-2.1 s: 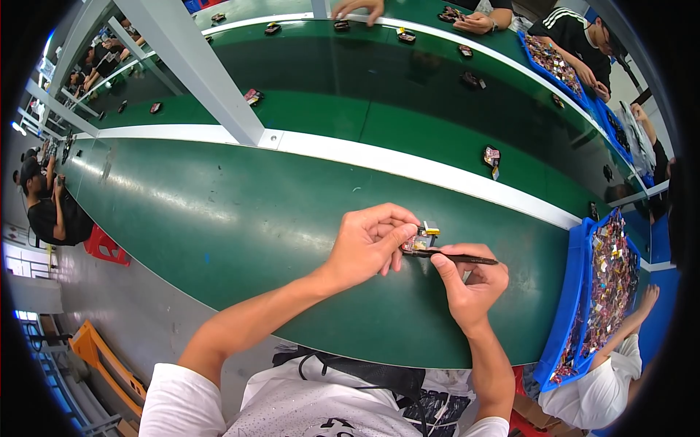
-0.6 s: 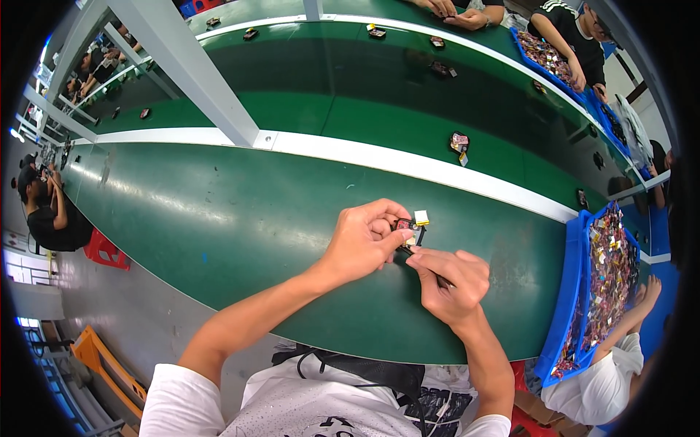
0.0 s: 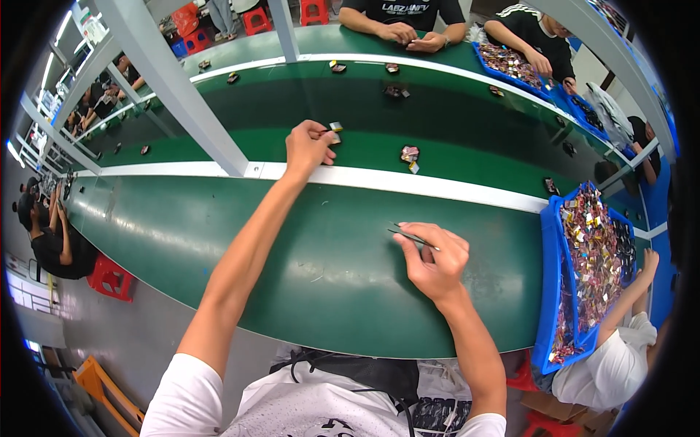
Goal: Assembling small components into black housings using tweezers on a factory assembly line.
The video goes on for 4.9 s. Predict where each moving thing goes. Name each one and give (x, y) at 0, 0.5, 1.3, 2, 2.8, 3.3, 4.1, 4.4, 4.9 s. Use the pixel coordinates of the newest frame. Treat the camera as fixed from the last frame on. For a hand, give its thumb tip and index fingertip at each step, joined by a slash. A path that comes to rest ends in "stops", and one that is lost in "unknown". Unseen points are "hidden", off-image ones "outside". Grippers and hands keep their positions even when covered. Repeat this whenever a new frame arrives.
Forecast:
black tweezers: (413, 237) (406, 240) (429, 227) (418, 237) (419, 235) (423, 233) (417, 244) stops
black housing with circuit board and battery: (330, 137) (236, 129) stops
black housing with circuit board and battery: (410, 155) (406, 154) (367, 209) (369, 218) (371, 221) (373, 222) stops
left hand: (330, 134)/(323, 134) (404, 142)/(405, 137) (363, 201)/(365, 198) (374, 223)/(375, 216) (376, 227)/(377, 219) (378, 229)/(380, 221) stops
right hand: (402, 235)/(408, 232) (396, 239)/(403, 237) (412, 229)/(420, 223) (404, 237)/(412, 231) (403, 236)/(408, 230) (407, 236)/(409, 231) (400, 243)/(406, 239) stops

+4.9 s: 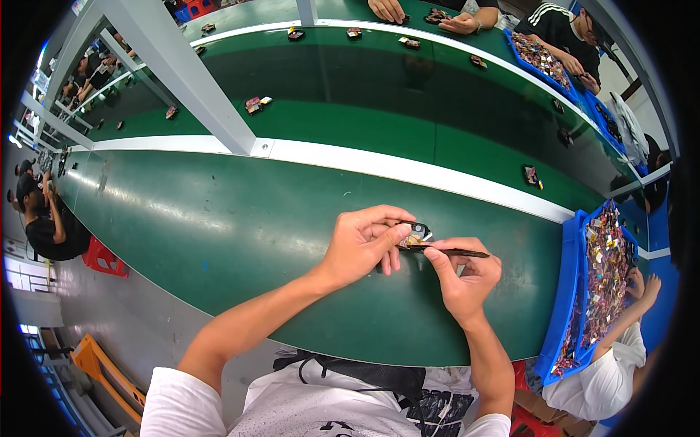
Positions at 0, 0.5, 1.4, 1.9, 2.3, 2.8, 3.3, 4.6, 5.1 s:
black tweezers: (448, 251) (445, 253) (438, 274) (442, 246) (433, 250) (448, 238) (470, 224) (456, 236) (455, 236)
black housing with circuit board and battery: (416, 236) (412, 232) (411, 239) (334, 111) (316, 111) stops
black housing with circuit board and battery: (530, 175) (530, 175) (530, 175) (530, 175) (530, 175) (515, 170) (435, 215) (408, 236) (408, 236)
left hand: (405, 229)/(411, 221) (402, 224)/(409, 217) (405, 237)/(409, 223) (320, 106)/(315, 106) (458, 135)/(455, 112) (490, 150)/(480, 147) (399, 194)/(398, 191) (402, 228)/(407, 222) (403, 230)/(408, 221)
right hand: (429, 246)/(436, 242) (425, 249)/(434, 245) (415, 256)/(419, 259) (428, 240)/(438, 238) (421, 244)/(430, 244) (435, 233)/(445, 231) (455, 223)/(462, 221) (436, 238)/(443, 234) (436, 237)/(442, 234)

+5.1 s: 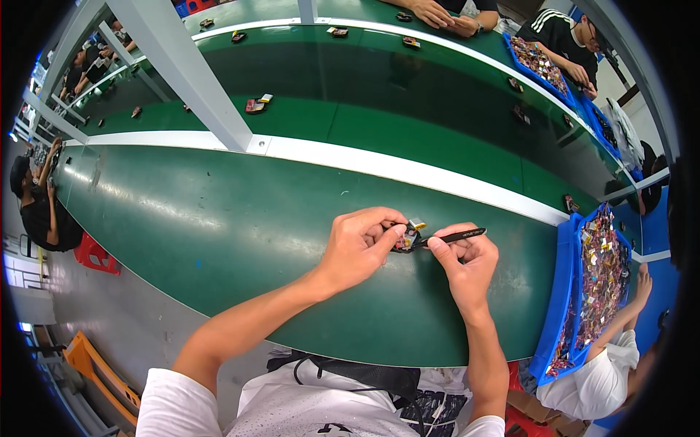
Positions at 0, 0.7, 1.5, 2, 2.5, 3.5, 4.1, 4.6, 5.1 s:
black tweezers: (452, 237) (457, 234) (452, 251) (447, 253) (444, 255) (435, 275) (448, 238) (424, 255) (430, 262)
black housing with circuit board and battery: (407, 237) (411, 234) (414, 233) (411, 239) (408, 236) (407, 239) (372, 119) (301, 105) (301, 105)
black housing with circuit board and battery: (570, 203) (570, 203) (570, 203) (570, 203) (570, 203) (570, 203) (570, 203) (570, 203) (516, 185)
left hand: (399, 230)/(404, 222) (403, 228)/(411, 222) (400, 228)/(410, 220) (399, 230)/(407, 226) (397, 226)/(406, 222) (402, 236)/(406, 226) (364, 113)/(362, 113) (488, 144)/(487, 145) (514, 178)/(509, 175)
right hand: (433, 238)/(438, 235) (442, 239)/(446, 234) (433, 245)/(440, 243) (429, 248)/(437, 246) (425, 252)/(433, 248) (414, 258)/(417, 261) (433, 233)/(443, 231) (412, 248)/(421, 248) (415, 248)/(421, 246)

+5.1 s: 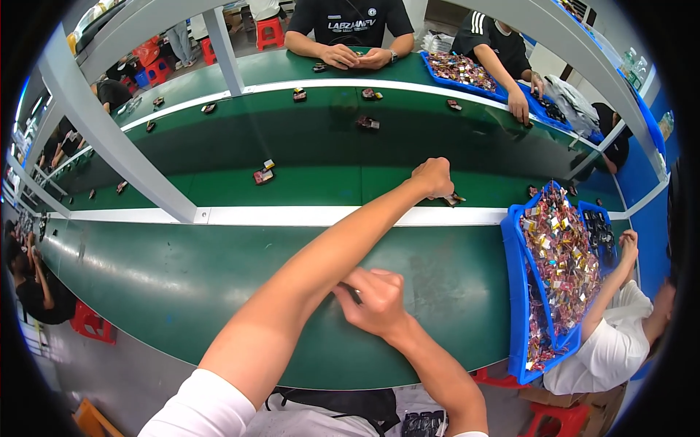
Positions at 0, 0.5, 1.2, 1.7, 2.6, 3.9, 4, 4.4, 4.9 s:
black tweezers: (352, 292) (351, 290) (352, 291) (369, 287) (355, 279) (372, 275) (373, 275) (380, 271) (391, 269)
black housing with circuit board and battery: (451, 198) (440, 202) (435, 205) (433, 206) (254, 258) (301, 258) (302, 259) (320, 260) (340, 261)
left hand: (447, 192)/(442, 190) (440, 187)/(433, 192) (441, 198)/(438, 197) (447, 195)/(443, 187) (335, 203)/(332, 208) (336, 266)/(333, 256) (337, 266)/(333, 256) (347, 267)/(342, 255) (358, 268)/(354, 258)
right hand: (337, 282)/(337, 279) (336, 281)/(338, 277) (338, 281)/(340, 279) (354, 280)/(355, 280) (349, 277)/(350, 272) (359, 279)/(365, 271) (359, 278)/(365, 271) (368, 275)/(371, 269) (376, 274)/(380, 268)

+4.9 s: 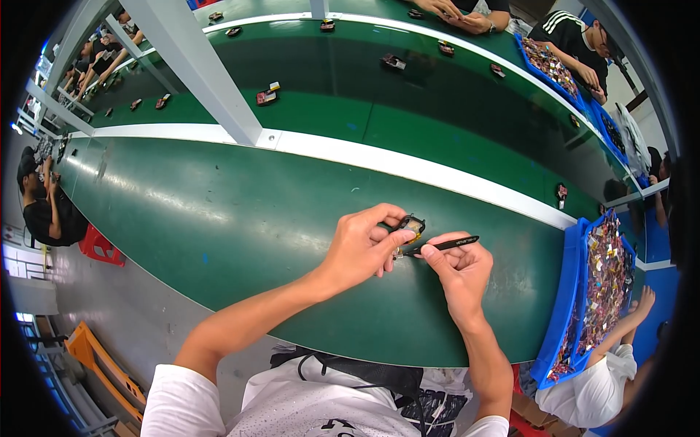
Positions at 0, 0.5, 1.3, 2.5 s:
black tweezers: (444, 246) (460, 251) (472, 260) (480, 268)
black housing with circuit board and battery: (411, 228) (419, 242) (427, 252) (438, 257)
left hand: (408, 235)/(405, 221) (418, 231)/(418, 234) (427, 233)/(432, 241) (441, 245)/(446, 242)
right hand: (426, 247)/(432, 240) (440, 252)/(449, 247) (450, 257)/(458, 256) (458, 264)/(465, 263)

